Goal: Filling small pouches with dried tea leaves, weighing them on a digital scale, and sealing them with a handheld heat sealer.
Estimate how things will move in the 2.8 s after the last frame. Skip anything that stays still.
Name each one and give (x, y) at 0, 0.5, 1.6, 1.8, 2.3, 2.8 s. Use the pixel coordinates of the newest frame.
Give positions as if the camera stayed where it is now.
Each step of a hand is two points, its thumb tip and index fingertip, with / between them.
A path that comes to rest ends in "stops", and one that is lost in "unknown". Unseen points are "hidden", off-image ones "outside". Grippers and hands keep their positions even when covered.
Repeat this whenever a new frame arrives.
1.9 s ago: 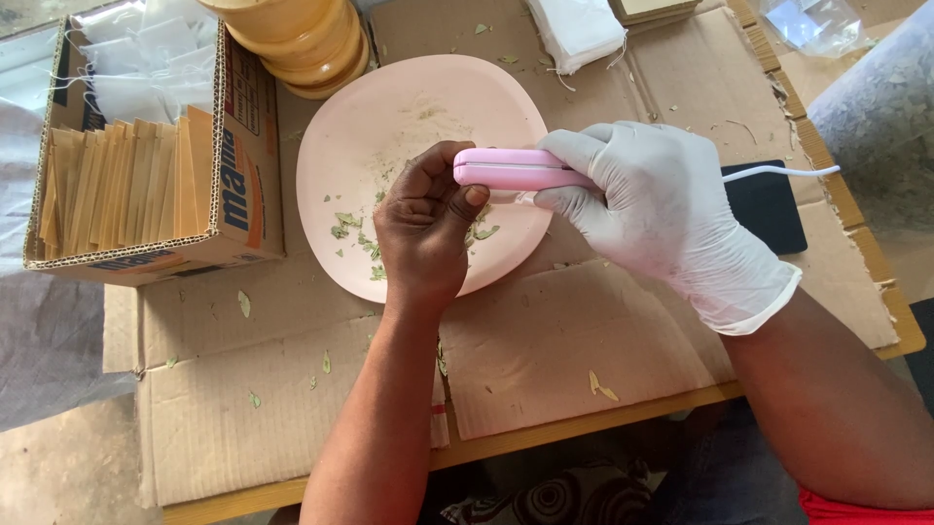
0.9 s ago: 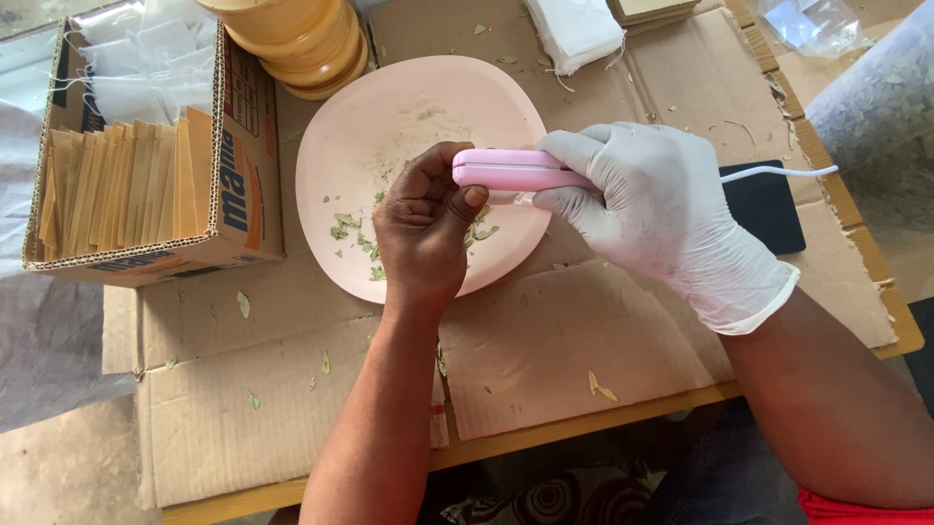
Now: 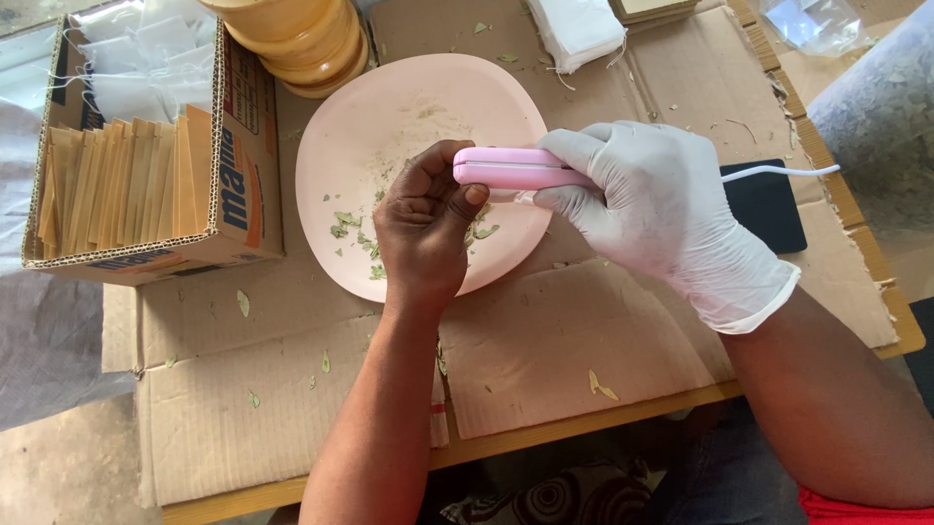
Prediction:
pink handheld heat sealer: (527, 168) (528, 168) (528, 167) (528, 166) (533, 159) (574, 115)
small white tea pouch: (502, 194) (503, 194) (504, 195) (503, 194) (506, 190) (495, 167)
right hand: (530, 188)/(554, 168) (532, 187)/(556, 170) (531, 186)/(559, 171) (533, 189)/(553, 165) (542, 185)/(571, 168) (578, 151)/(614, 150)

